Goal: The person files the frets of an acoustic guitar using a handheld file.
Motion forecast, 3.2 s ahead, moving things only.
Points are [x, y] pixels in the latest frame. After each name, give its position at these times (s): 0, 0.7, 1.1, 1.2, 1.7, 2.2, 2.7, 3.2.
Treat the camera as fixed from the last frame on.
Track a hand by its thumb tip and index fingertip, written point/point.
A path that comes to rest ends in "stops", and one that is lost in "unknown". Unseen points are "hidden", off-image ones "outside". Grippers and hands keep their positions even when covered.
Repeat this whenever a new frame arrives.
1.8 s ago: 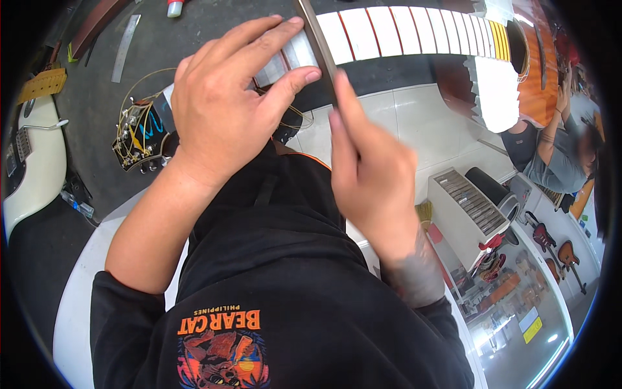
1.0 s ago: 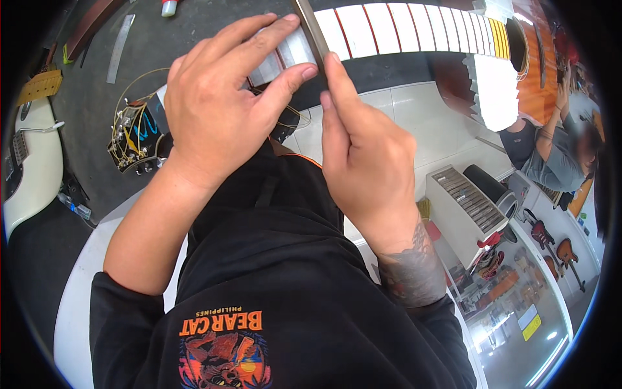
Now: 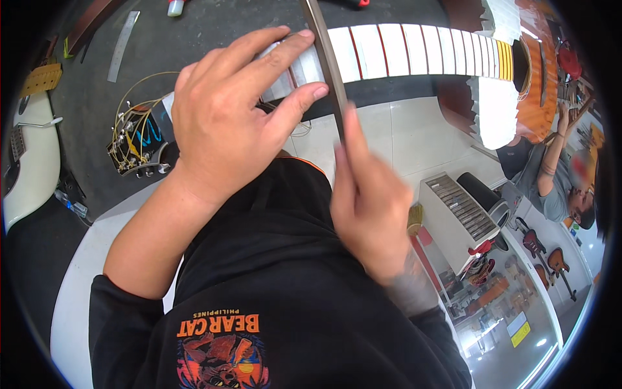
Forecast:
long metal fret file: [334, 78] [346, 156] [338, 95] [330, 62] [336, 87] [343, 126] [367, 116] [345, 156]
left hand: [308, 92]/[304, 41] [310, 88]/[304, 39] [309, 86]/[307, 39] [308, 86]/[305, 39] [310, 89]/[306, 41] [307, 86]/[303, 40] [311, 81]/[302, 33] [312, 79]/[298, 27]
right hand: [342, 155]/[346, 110] [354, 233]/[364, 209] [347, 175]/[353, 130] [339, 140]/[342, 89] [344, 170]/[350, 128] [346, 200]/[355, 168] [366, 187]/[380, 153] [351, 231]/[360, 211]

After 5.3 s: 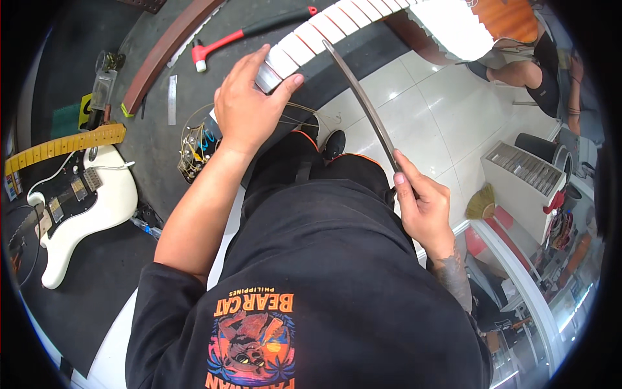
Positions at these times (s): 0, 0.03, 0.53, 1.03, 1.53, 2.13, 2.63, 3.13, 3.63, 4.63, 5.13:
long metal fret file: [370, 110] [371, 110] [368, 105] [394, 115] [366, 97] [343, 78] [365, 105] [331, 65] [304, 39] [336, 67] [362, 70]
left hand: [300, 80]/[267, 49] [300, 80]/[267, 50] [302, 79]/[272, 51] [296, 74]/[261, 48] [305, 68]/[273, 34] [314, 68]/[291, 38] [315, 71]/[293, 39] [312, 67]/[290, 37] [309, 67]/[290, 37] [310, 68]/[289, 38] [314, 65]/[293, 35]
right hand: [396, 179]/[396, 153] [397, 178]/[397, 152] [391, 173]/[393, 146] [424, 177]/[423, 153] [408, 163]/[402, 133] [380, 139]/[367, 108] [391, 165]/[384, 134] [369, 117]/[352, 84] [334, 81]/[319, 51] [366, 118]/[352, 87] [394, 129]/[386, 97]

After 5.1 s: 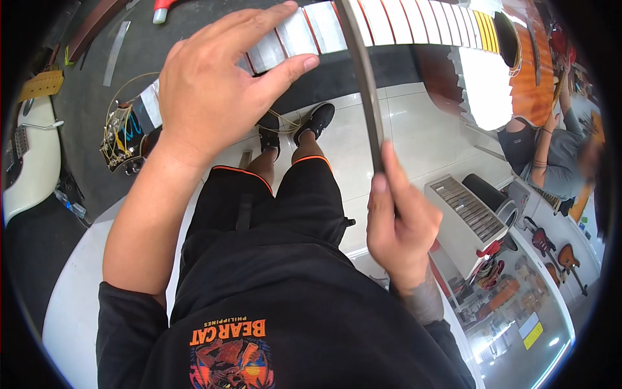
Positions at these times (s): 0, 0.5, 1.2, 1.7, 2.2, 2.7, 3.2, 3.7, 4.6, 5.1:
long metal fret file: [368, 92] [348, 128] [317, 22] [338, 81] [353, 131] [350, 105] [343, 23] [346, 125] [306, 41] [301, 32]
left hand: [309, 61]/[300, 10] [310, 61]/[301, 10] [310, 62]/[302, 9] [311, 63]/[305, 10] [307, 68]/[298, 14] [305, 65]/[296, 12] [310, 61]/[306, 8] [299, 65]/[285, 8] [288, 74]/[280, 15] [288, 76]/[276, 13]
right hand: [377, 179]/[386, 140] [359, 220]/[368, 192] [333, 87]/[332, 43] [351, 154]/[351, 116] [355, 207]/[363, 177] [355, 185]/[361, 150] [352, 81]/[361, 39] [357, 218]/[356, 185] [321, 114]/[327, 64] [318, 104]/[320, 58]

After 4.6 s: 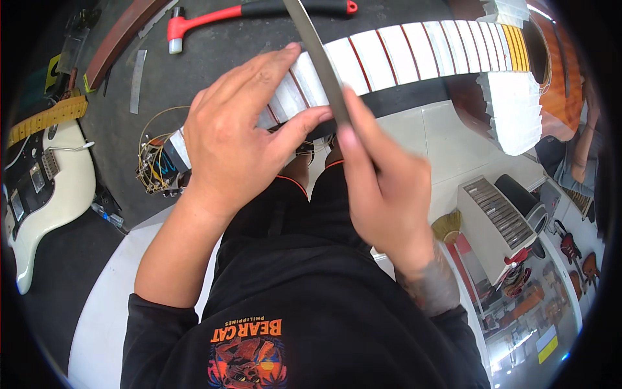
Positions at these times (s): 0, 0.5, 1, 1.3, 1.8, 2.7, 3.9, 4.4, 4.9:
long metal fret file: [328, 76] [323, 66] [338, 113] [373, 77] [372, 139] [351, 118] [368, 145] [336, 78] [324, 57]
left hand: [313, 111]/[298, 50] [314, 113]/[294, 49] [315, 113]/[298, 50] [312, 117]/[290, 48] [147, 188]/[121, 153] [159, 192]/[133, 156] unknown
right hand: [347, 153]/[351, 102] [344, 144]/[344, 94] [356, 193]/[363, 148] [379, 149]/[382, 99] [378, 235]/[382, 198] [366, 204]/[368, 167] [376, 225]/[382, 191] [359, 155]/[355, 105] [347, 132]/[341, 80]

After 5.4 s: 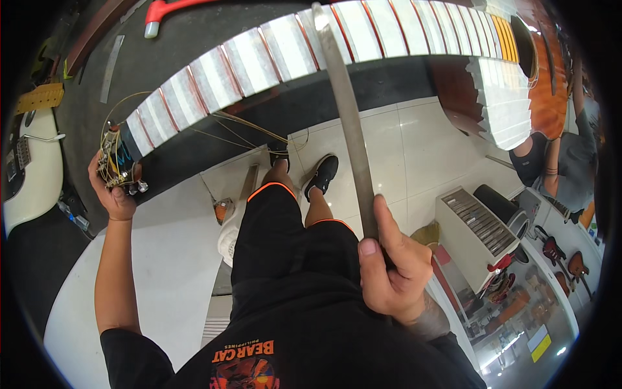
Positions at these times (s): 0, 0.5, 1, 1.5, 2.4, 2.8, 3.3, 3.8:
long metal fret file: [354, 131] [349, 143] [335, 114] [336, 158] [308, 66] [332, 153] [319, 119] [296, 55]
right hand: [370, 239]/[377, 191] [358, 242]/[370, 205] [351, 222]/[354, 175] [349, 245]/[354, 208] [332, 157]/[323, 90] [347, 247]/[357, 208] [344, 228]/[350, 181] [322, 153]/[318, 84]

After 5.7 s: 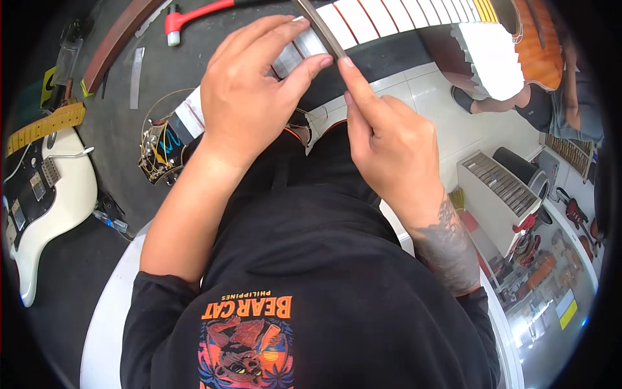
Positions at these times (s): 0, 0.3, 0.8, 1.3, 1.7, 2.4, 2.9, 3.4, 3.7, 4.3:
long metal fret file: [328, 41] [367, 116] [362, 101] [346, 74] [320, 29] [377, 111] [351, 59] [332, 24] [387, 81] [381, 111]
right hand: [361, 114]/[347, 71] [386, 185]/[382, 157] [381, 175]/[379, 145] [371, 147]/[366, 110] [354, 89]/[339, 49] [395, 195]/[395, 167] [376, 135]/[367, 97] [355, 73]/[344, 34] [407, 171]/[408, 140] [396, 193]/[396, 167]

